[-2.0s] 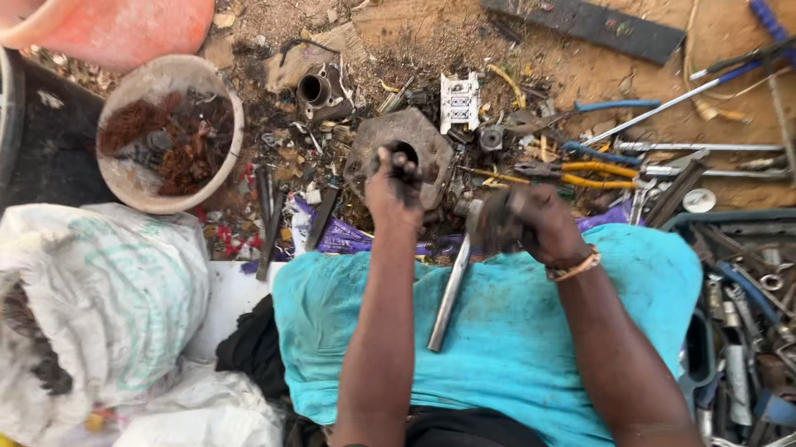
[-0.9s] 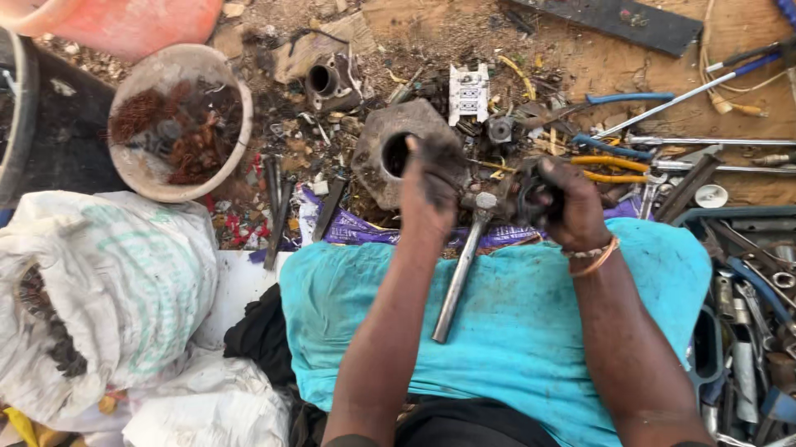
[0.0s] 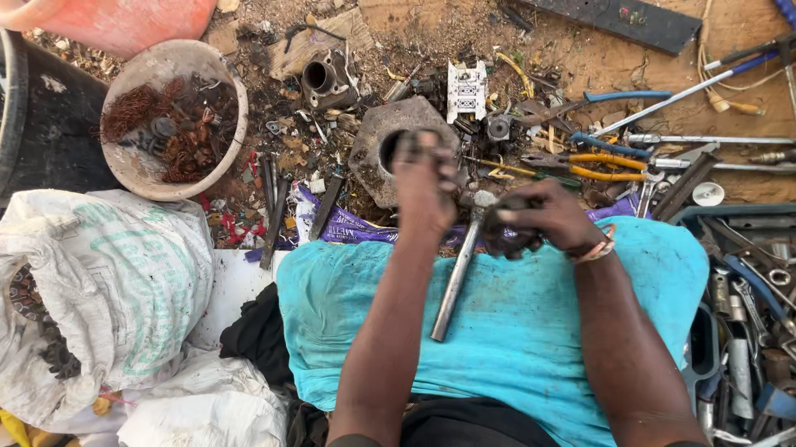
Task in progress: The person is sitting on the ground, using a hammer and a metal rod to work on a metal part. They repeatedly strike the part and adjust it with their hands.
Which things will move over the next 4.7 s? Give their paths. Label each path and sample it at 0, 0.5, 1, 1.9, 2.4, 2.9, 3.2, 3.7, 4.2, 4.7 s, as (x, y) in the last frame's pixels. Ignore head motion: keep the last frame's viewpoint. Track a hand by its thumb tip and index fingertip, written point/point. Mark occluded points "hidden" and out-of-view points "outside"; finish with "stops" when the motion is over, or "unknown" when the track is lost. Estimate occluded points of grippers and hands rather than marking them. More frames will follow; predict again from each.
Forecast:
black round motor stator: (511, 227) (536, 183) (505, 220) (544, 168) (524, 194) (531, 201) (512, 214) (535, 190) (513, 210) (521, 198)
left hand: (429, 139)/(434, 139) (462, 151)/(472, 147) (412, 138)/(417, 134) (452, 133)/(463, 132) (469, 152)/(487, 143) (451, 141)/(456, 139) (421, 129)/(430, 123) (465, 153)/(473, 152) (422, 148)/(431, 148) (450, 147)/(463, 145)
right hand: (514, 199)/(502, 197) (545, 153)/(537, 162) (501, 192)/(496, 189) (537, 162)/(529, 165) (540, 158)/(526, 165) (523, 172)/(516, 178) (513, 183)/(502, 190) (551, 154)/(535, 160) (507, 187)/(501, 184) (531, 163)/(520, 169)

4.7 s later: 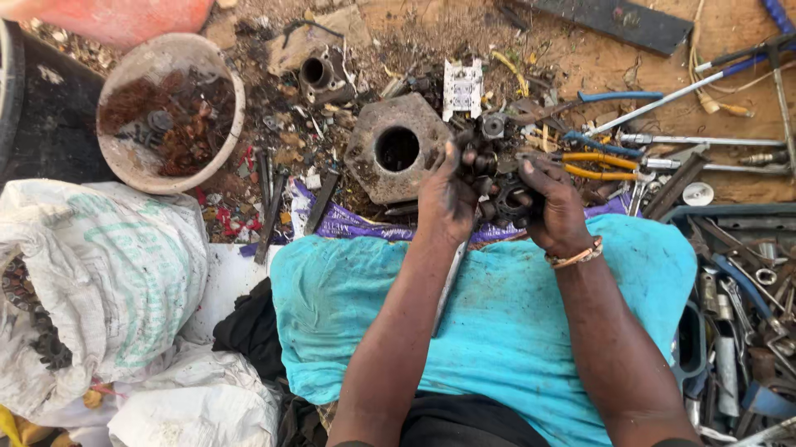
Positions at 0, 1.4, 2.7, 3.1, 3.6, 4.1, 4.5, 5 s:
black round motor stator: (517, 196) (511, 206) (507, 196) (533, 184) (510, 207) (540, 177) (532, 180) (524, 175)
left hand: (448, 145)/(460, 143) (438, 138)/(446, 141) (437, 137)/(446, 142) (427, 146)/(458, 139) (446, 132)/(452, 134) (402, 126)/(414, 124) (455, 142)/(468, 134) (433, 134)/(441, 129)
right hand: (528, 161)/(517, 168) (507, 174)/(505, 174) (500, 184)/(500, 186) (559, 148)/(540, 163) (514, 170)/(507, 173) (563, 141)/(546, 157) (554, 143)/(542, 155) (515, 169)/(514, 174)

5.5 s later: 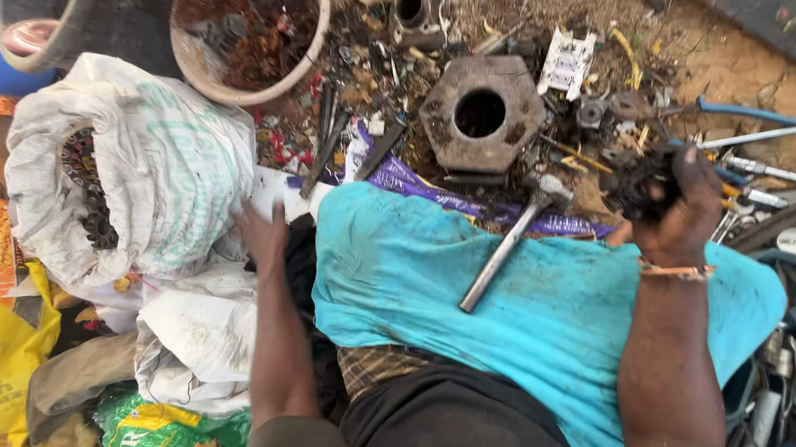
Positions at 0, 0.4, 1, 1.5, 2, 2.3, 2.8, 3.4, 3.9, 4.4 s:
black round motor stator: (644, 185) (645, 188) (637, 192) (600, 170) (613, 169) (621, 168) (586, 187) (590, 195) (629, 189) (629, 189)
black cloth rag: (300, 255) (278, 248) (338, 136) (530, 193) (598, 174) (558, 167) (460, 124) stops
left hand: (289, 194)/(258, 201) (249, 220)/(244, 233) (295, 94)/(286, 98) (478, 163)/(512, 158) (543, 186)/(565, 166) (484, 153)/(490, 142) (549, 129)/(562, 123) (542, 111)/(557, 122) (547, 116)/(554, 119) (556, 121)/(587, 125)
right hand: (691, 152)/(673, 159) (691, 156)/(667, 165) (679, 163)/(659, 171) (601, 167)/(613, 142) (670, 154)/(667, 143) (683, 163)/(655, 142) (631, 163)/(606, 155) (637, 172)/(604, 161) (626, 173)/(616, 164) (690, 157)/(654, 153)

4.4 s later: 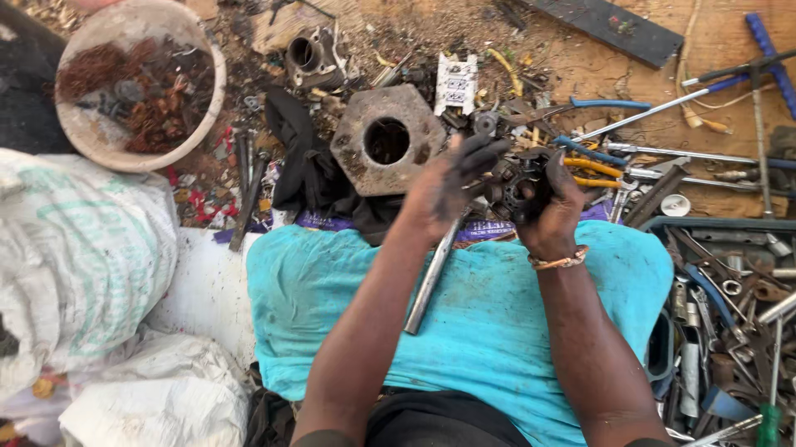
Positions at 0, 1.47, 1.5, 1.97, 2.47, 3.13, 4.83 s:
black round motor stator: (529, 186) (524, 183) (529, 173) (521, 177) (518, 169) (553, 172) (531, 170)
left hand: (450, 139)/(479, 137) (403, 110)/(417, 109) (409, 117)/(424, 117) (468, 142)/(484, 141) (462, 141)/(456, 143) (313, 61)/(310, 72) (376, 207)/(382, 204)
right hand: (568, 150)/(540, 151) (544, 154)/(532, 153) (547, 150)/(536, 152) (551, 143)/(538, 148) (528, 143)/(527, 141) (597, 144)/(582, 152) (577, 139)/(553, 151)

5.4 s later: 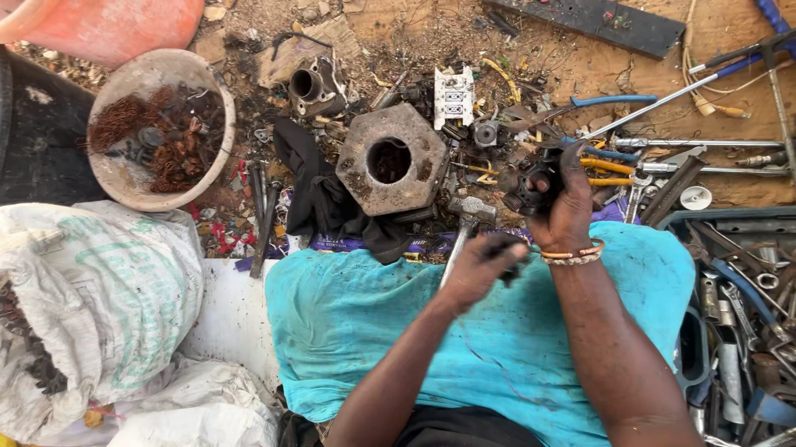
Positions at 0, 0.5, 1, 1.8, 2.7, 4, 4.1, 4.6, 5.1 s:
black round motor stator: (539, 183) (603, 173) (586, 184) (536, 185) (508, 202) (508, 217) (524, 197) (521, 200) (528, 190)
left hand: (515, 250)/(518, 251) (179, 128)/(190, 133) (331, 34)/(322, 32) (305, 246)/(289, 199) (456, 152)/(459, 151) (397, 133)/(402, 132) (395, 146)/(403, 141) (462, 161)/(476, 156) (447, 155)/(459, 151)
right hand: (585, 148)/(560, 154) (663, 144)/(622, 147) (635, 153)/(598, 169) (576, 150)/(557, 151) (516, 168)/(505, 179) (521, 180)/(513, 191) (546, 165)/(526, 177) (551, 159)/(532, 170) (525, 164)/(529, 166)

